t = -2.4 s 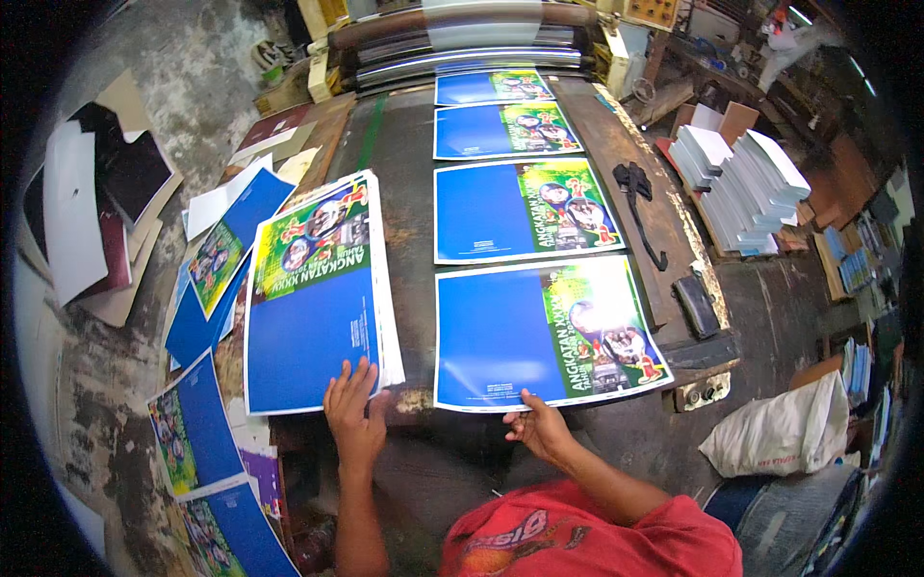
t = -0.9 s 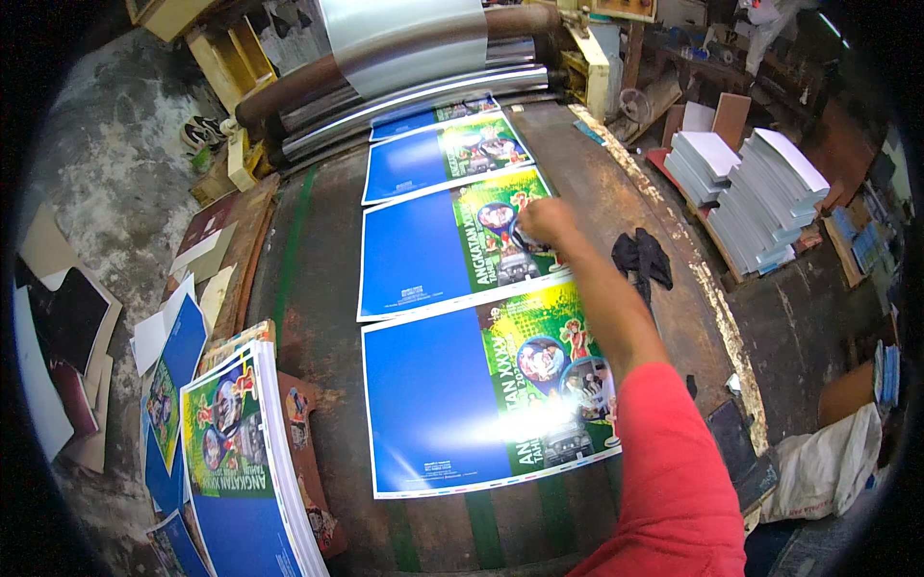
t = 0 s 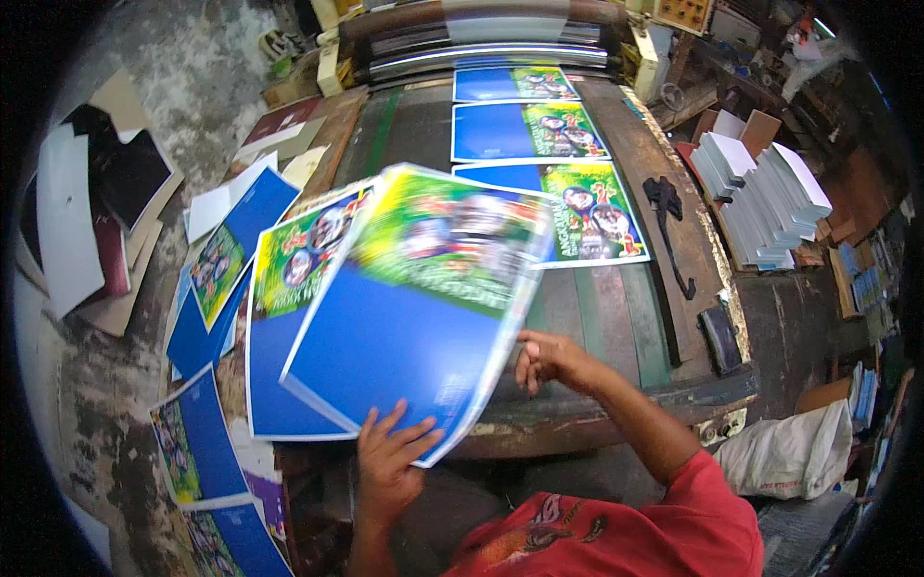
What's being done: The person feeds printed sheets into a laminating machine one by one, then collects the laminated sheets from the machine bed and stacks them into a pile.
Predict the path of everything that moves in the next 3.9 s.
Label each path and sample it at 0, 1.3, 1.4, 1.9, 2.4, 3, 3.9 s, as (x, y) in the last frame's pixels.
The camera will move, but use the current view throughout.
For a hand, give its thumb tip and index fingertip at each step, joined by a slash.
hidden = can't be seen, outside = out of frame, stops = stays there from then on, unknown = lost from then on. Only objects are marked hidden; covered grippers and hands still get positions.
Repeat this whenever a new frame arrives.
blue and green printed sheet: (419, 303) (529, 175) stops
blue and green printed sheet: (282, 310) (535, 386) (559, 401) (568, 391) (559, 350) (555, 320) (552, 263)
blue and green printed sheet: hidden (318, 338) (318, 338) (314, 333) (312, 330) (324, 311) (318, 318)
left hand: (420, 452)/(426, 428) (438, 461)/(406, 421) (420, 438)/(387, 403) (392, 420)/(371, 402) (375, 401)/(370, 399) (347, 400)/(364, 400) (331, 416)/(348, 407)
right hand: (528, 344)/(507, 348) (574, 412)/(566, 419) (571, 438)/(556, 445) (582, 437)/(550, 451) (609, 419)/(596, 410) (352, 180)/(346, 189) (581, 273)/(590, 258)

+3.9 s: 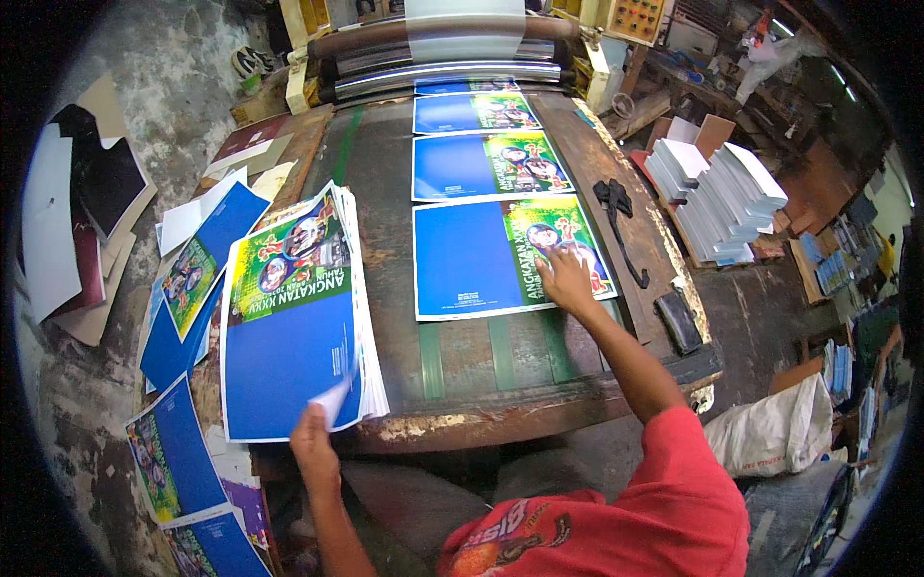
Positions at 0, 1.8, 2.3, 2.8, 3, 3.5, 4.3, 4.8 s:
blue and green printed sheet: (508, 257) (507, 174) stops
blue and green printed sheet: (292, 317) (294, 335) (294, 335) (294, 335) (300, 332) (457, 313) (515, 275) (509, 167)
blue and green printed sheet: hidden hidden hidden hidden hidden (278, 329) (284, 322) (454, 311)
right hand: (537, 268)/(546, 254) (675, 337)/(638, 317) unknown

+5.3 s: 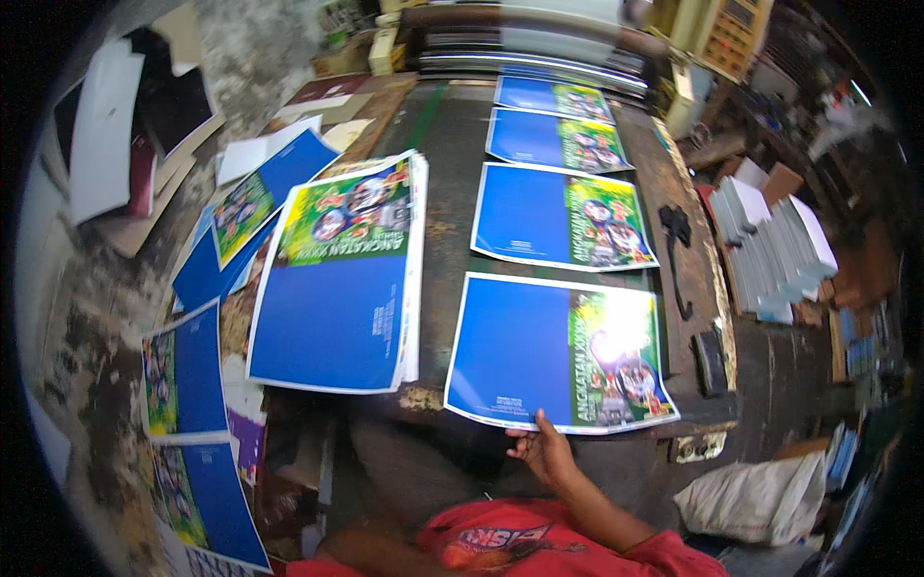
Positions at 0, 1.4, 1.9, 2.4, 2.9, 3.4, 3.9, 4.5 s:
blue and green printed sheet: (563, 353) (592, 243) stops
blue and green printed sheet: (335, 277) (551, 359) (581, 370) (580, 342) (577, 359) stops
blue and green printed sheet: hidden (331, 281) (331, 281) (331, 281) (331, 281) (331, 281) (496, 345) (567, 390)
phone in black flip case: (709, 364) (703, 353) (699, 359) (710, 366) (706, 395) stops
left hand: outside/(536, 524) (448, 445)/(455, 429) (450, 428)/(456, 414) (467, 400)/(477, 383) (485, 443)/(481, 413) (388, 438)/(384, 419) (455, 501)/(449, 471) (503, 296)/(472, 266)
right hand: (540, 411)/(515, 421) (692, 383)/(708, 375) (690, 393)/(709, 376) (703, 392)/(725, 381) outside (563, 568)/(501, 520) (545, 437)/(527, 428) (544, 450)/(524, 452)

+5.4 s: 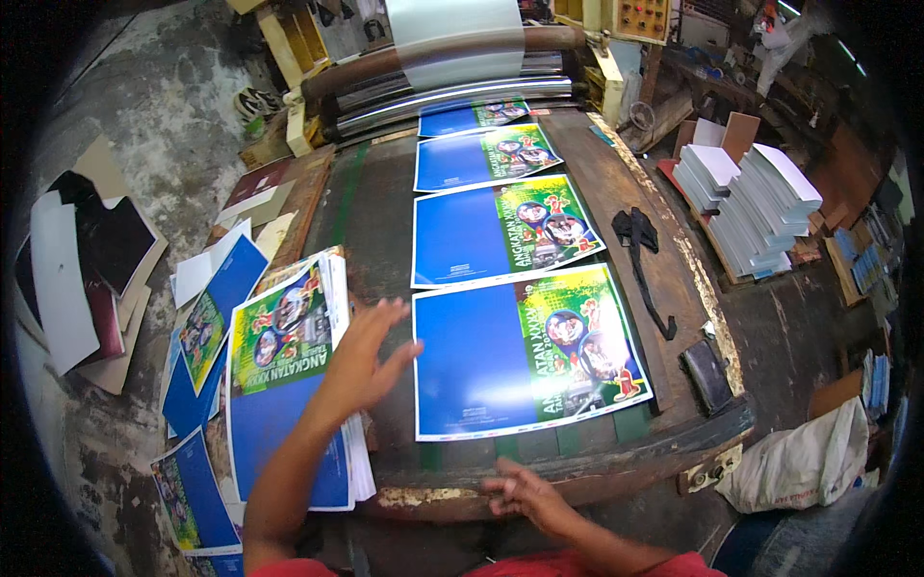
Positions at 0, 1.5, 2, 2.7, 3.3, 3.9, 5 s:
blue and green printed sheet: (284, 387) (490, 396) (532, 367) (521, 185) stops
blue and green printed sheet: hidden (292, 393) (292, 393) (292, 393) (291, 411) (323, 405) (504, 389)
blue and green printed sheet: hidden hidden hidden hidden hidden (237, 423) (275, 476)
left hand: (414, 350)/(399, 310) (406, 528)/(387, 499) (363, 515)/(347, 493) (347, 514)/(337, 492) (357, 517)/(346, 497) (366, 525)/(366, 510) (366, 529)/(364, 516)
right hand: (513, 485)/(503, 469) (500, 465)/(487, 470) (517, 428)/(494, 439) (693, 439)/(694, 439) (730, 456)/(735, 458) (594, 457)/(591, 443) (538, 397)/(521, 401)

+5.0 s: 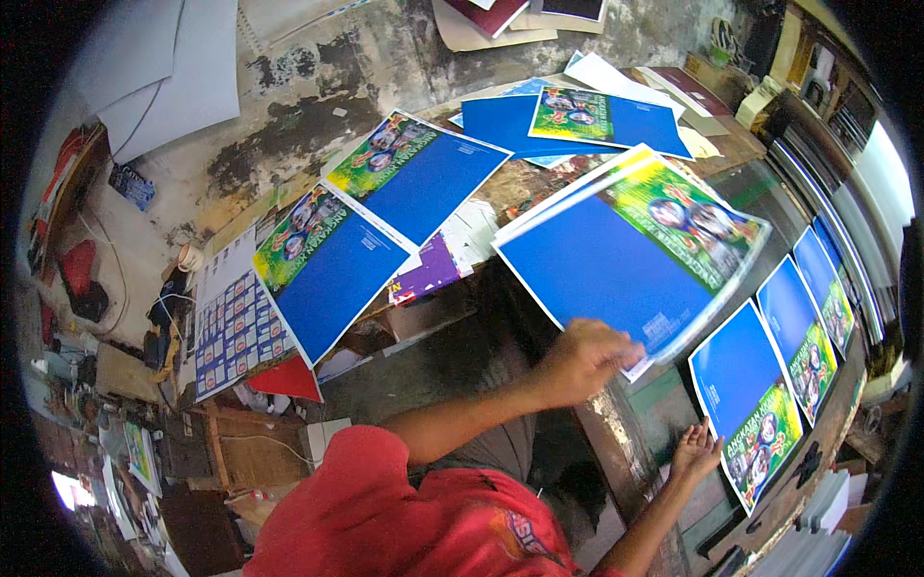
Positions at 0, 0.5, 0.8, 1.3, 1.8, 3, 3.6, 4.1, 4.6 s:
blue and green printed sheet: (744, 404) (814, 391) stops
blue and green printed sheet: (642, 260) (696, 463) (717, 462) (775, 447) stops
blue and green printed sheet: hidden (662, 254) (666, 264) (687, 425) (654, 493) (677, 537) stops
large double-print sheet: (368, 216) (368, 216) (368, 216) (368, 216) (368, 216) (200, 212) (384, 236) (335, 275) (340, 298)
left hand: (628, 367)/(638, 358) (604, 363)/(628, 347) (605, 342)/(609, 333) (543, 450)/(565, 416) (279, 296)/(273, 299) (44, 226)/(55, 217) (146, 320)/(150, 291) (139, 303)/(144, 278) (140, 300)/(147, 278)
right hand: (725, 434)/(712, 423) (636, 490)/(621, 480) (666, 488)/(640, 471) (673, 508)/(661, 493) (600, 525)/(579, 510) (657, 484)/(668, 432) (608, 365)/(626, 314) (637, 394)/(642, 365) (646, 427)/(656, 388)

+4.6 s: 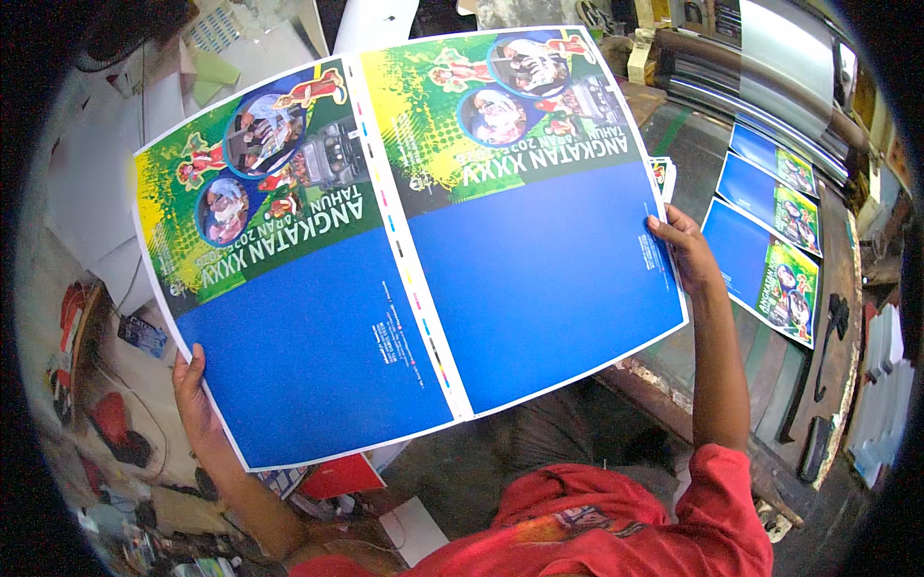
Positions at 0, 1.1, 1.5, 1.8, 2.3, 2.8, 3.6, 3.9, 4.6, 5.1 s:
blue and green printed sheet: (583, 199) (583, 199) (654, 219) (779, 234) (834, 220) (840, 116) stops
blue and green printed sheet: hidden hidden hidden (667, 181) (706, 175) (752, 144) (854, 212) (865, 132) stops
blue and green printed sheet: hidden hidden hidden hidden hidden (636, 162) (690, 182) (761, 201) (835, 292) (840, 244)
blue and green printed sheet: hidden hidden hidden hidden hidden hidden hidden (655, 171) (717, 191) (824, 346)
large double-print sheet: (397, 238) (452, 305) stops
left hand: (191, 348)/(196, 331) (698, 315)/(697, 270) (671, 296)/(683, 284) (721, 331)/(735, 300) (694, 311)/(695, 297) (717, 310)/(719, 300) (651, 262)/(662, 265) (728, 344)/(734, 335) (705, 288)/(703, 302) (728, 320)/(713, 269)
right hand: (648, 220)/(636, 208) (794, 324)/(783, 318) (788, 345)/(777, 339) (783, 301)/(774, 311) (806, 248)/(792, 250) (803, 224)/(782, 232) (820, 281)/(801, 281) (817, 290)/(793, 299) (820, 349)/(798, 352) (793, 425)/(780, 433)

